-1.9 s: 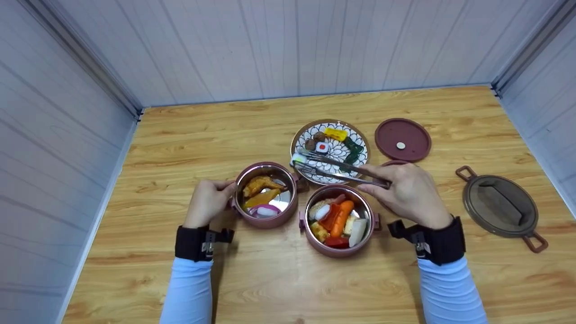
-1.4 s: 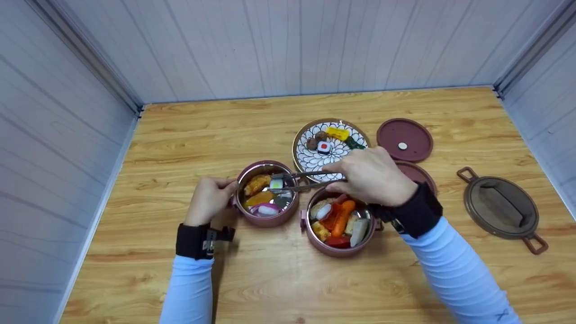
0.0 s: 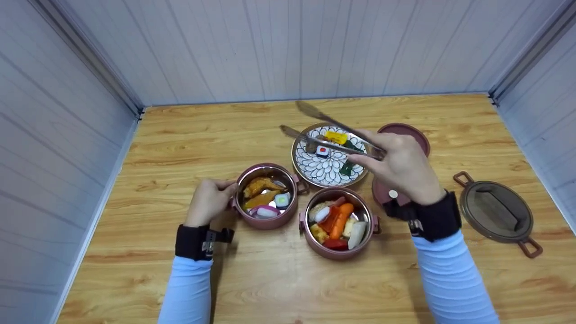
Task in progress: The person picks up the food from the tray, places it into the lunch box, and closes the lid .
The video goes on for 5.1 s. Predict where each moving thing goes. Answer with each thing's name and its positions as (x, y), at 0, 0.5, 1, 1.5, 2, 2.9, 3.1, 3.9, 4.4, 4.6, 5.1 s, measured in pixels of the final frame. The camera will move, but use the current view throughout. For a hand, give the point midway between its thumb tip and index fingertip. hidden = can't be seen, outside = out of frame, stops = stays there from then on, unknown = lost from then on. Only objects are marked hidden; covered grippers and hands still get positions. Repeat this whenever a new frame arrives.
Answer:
metal tongs: (335, 137) (365, 154) (355, 160) (355, 162) (357, 163) (336, 174) (325, 182) (288, 200) (286, 195) (277, 195) (286, 193)
sushi roll with red center: (323, 151) (323, 151) (323, 151) (323, 151) (324, 153) (294, 165) (283, 176) (253, 195) (256, 197) (249, 197) (255, 197)
right hand: (348, 144) (376, 164) (365, 168) (365, 169) (368, 170) (353, 178) (341, 185) (308, 201) (298, 192) (292, 191) (300, 189)

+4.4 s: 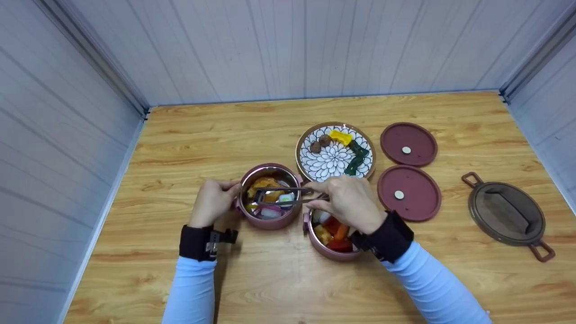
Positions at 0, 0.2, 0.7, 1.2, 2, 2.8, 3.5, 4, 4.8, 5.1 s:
metal tongs: (290, 196) (280, 196) (289, 194) (294, 192) (378, 145) (383, 159) (383, 157) (385, 163) (376, 157) (355, 164)
dark green leafy vegetable: (358, 148) (358, 148) (358, 148) (358, 148) (358, 148) (358, 148) (359, 149) (359, 153) (351, 145) (317, 149)
right hand: (301, 193) (295, 192) (304, 190) (305, 189) (392, 156) (397, 168) (398, 166) (399, 169) (391, 166) (367, 173)

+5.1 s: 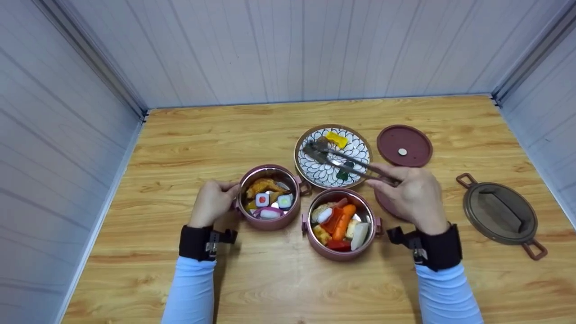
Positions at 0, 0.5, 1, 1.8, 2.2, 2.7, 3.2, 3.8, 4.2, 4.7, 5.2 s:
metal tongs: (353, 165) (301, 188) (300, 188) (342, 161) (365, 156) (380, 169) (377, 174) (377, 169) (364, 168) (308, 194) (288, 188)
dark green leafy vegetable: (315, 150) (276, 188) (278, 189) stops
dark green leafy vegetable: (345, 172) (345, 172) (345, 172) (345, 172) (345, 172) (345, 172) (345, 172) (343, 161) (321, 157) (276, 191) (252, 192)
right hand: (365, 173) (314, 189) (312, 188) (358, 171) (380, 166) (392, 172) (388, 179) (388, 175) (376, 176) (325, 195) (298, 185)

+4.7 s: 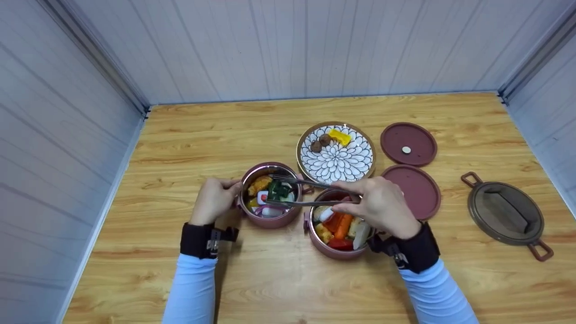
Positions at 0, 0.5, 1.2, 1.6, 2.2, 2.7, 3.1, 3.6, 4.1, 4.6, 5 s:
metal tongs: (311, 193) (290, 187) (299, 177) (347, 155) (348, 153) (344, 150) (348, 152) (323, 175) (307, 191) (322, 171) (362, 154)
dark green leafy vegetable: (278, 189) (254, 191) (251, 198) stops
brown meatball: (316, 147) (316, 147) (316, 147) (316, 147) (316, 147) (315, 147) (314, 151) (283, 178) (276, 197) stops
right hand: (328, 194) (300, 183) (315, 176) (362, 163) (363, 158) (355, 154) (360, 155) (338, 174) (319, 188) (337, 173) (377, 165)

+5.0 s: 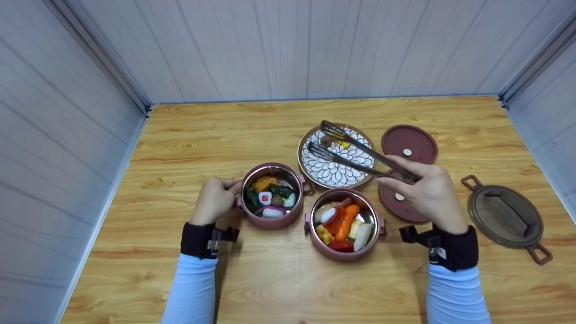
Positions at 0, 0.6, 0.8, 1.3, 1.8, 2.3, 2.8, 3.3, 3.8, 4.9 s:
metal tongs: (364, 156) (377, 156) (377, 157) (360, 150) (353, 152) (356, 155) (357, 157) (327, 175) (322, 196) (329, 190)
brown meatball: (327, 141) (327, 141) (327, 141) (327, 141) (326, 141) (327, 144) (317, 145) (286, 166) (282, 195) (289, 199)
right hand: (379, 167) (390, 165) (388, 164) (373, 157) (365, 158) (368, 161) (371, 164) (342, 177) (339, 196) (347, 192)

